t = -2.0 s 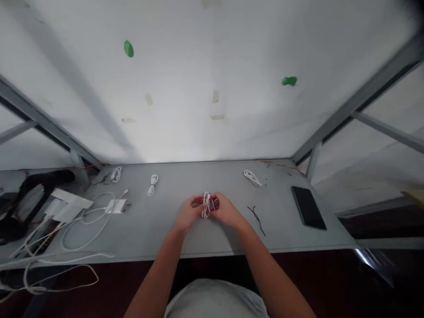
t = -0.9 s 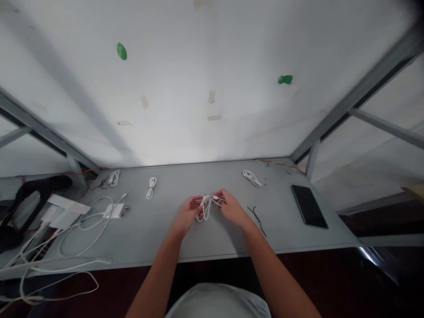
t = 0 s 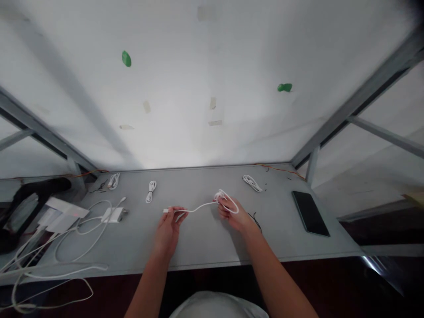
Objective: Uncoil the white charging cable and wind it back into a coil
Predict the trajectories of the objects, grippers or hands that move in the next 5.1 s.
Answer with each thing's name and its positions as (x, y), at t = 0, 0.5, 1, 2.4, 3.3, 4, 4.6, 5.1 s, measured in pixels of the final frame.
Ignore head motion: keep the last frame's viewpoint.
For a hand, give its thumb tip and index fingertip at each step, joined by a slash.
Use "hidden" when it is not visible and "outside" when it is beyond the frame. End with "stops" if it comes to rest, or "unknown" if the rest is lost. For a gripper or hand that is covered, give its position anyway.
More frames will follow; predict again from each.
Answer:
white charging cable: (215, 201) (202, 199) (199, 208) (206, 197) (214, 207) (187, 215) (192, 230) (195, 224)
left hand: (172, 206)/(178, 210) (113, 194)/(126, 201) unknown
right hand: (218, 199)/(216, 203) (260, 180)/(256, 188) (305, 167)/(304, 175) (215, 216)/(210, 215) (266, 193)/(266, 193) (191, 223)/(188, 229) (214, 232)/(205, 232) (218, 217)/(214, 219)

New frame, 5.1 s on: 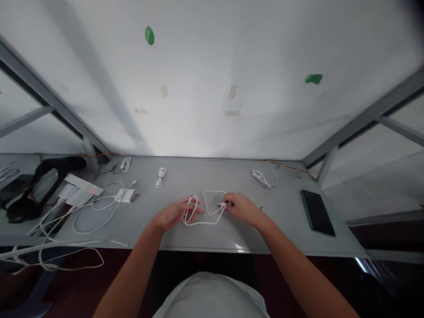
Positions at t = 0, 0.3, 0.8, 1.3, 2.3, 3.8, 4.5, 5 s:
white charging cable: (203, 211) (208, 212) (213, 217) (210, 218) (193, 197) (199, 196) (202, 197) (205, 195)
left hand: (196, 206)/(199, 204) (207, 213)/(213, 211) (223, 227)/(226, 225) (210, 211)/(211, 203) (190, 183)/(190, 185) (203, 188)/(204, 189) (207, 195)/(211, 196) unknown
right hand: (226, 207)/(221, 209) (222, 199)/(220, 201) (222, 197)/(219, 198) (234, 207)/(239, 211) unknown

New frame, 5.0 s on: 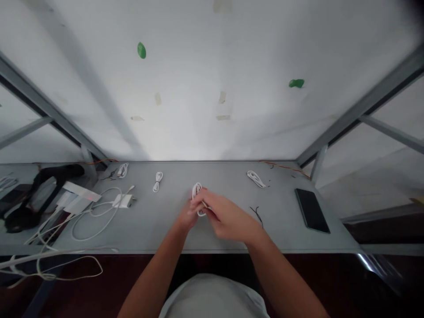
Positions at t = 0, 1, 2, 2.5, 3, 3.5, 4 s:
white charging cable: (198, 196) (201, 202) (200, 205) (203, 201) (199, 199) (199, 203) (194, 203)
right hand: (208, 215)/(191, 209) (215, 187)/(209, 185) (214, 208)/(208, 200) (208, 202)/(212, 205) (204, 196)/(205, 193) (209, 195)/(203, 193) (202, 207)/(202, 200)

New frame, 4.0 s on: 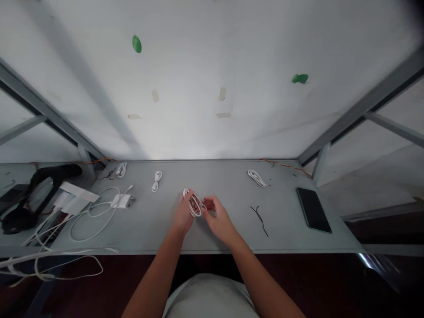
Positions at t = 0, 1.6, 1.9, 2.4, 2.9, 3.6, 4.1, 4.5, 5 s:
left hand: (195, 190)/(191, 195) (199, 189)/(198, 191) (195, 190)/(193, 191) (187, 190)/(191, 194) (192, 190)/(193, 194) (187, 183)/(196, 189) (194, 188)/(199, 192) (194, 191)/(199, 190) (200, 193)/(201, 196)
right hand: (202, 207)/(202, 200) (199, 219)/(197, 219) (200, 229)/(195, 227) (232, 191)/(233, 204) unknown

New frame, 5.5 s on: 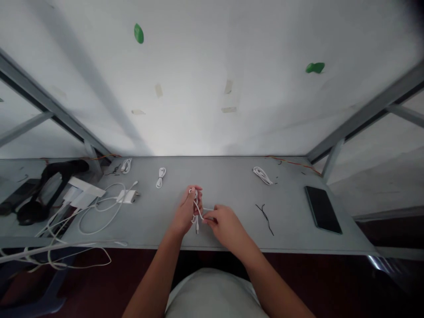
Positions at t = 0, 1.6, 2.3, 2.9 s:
white charging cable: (197, 208) (198, 194) (199, 190) (203, 209)
left hand: (197, 188)/(200, 191) (211, 198)/(217, 193) unknown
right hand: (205, 220)/(202, 225) (206, 197)/(203, 194) (201, 191)/(199, 193) (203, 207)/(205, 200)

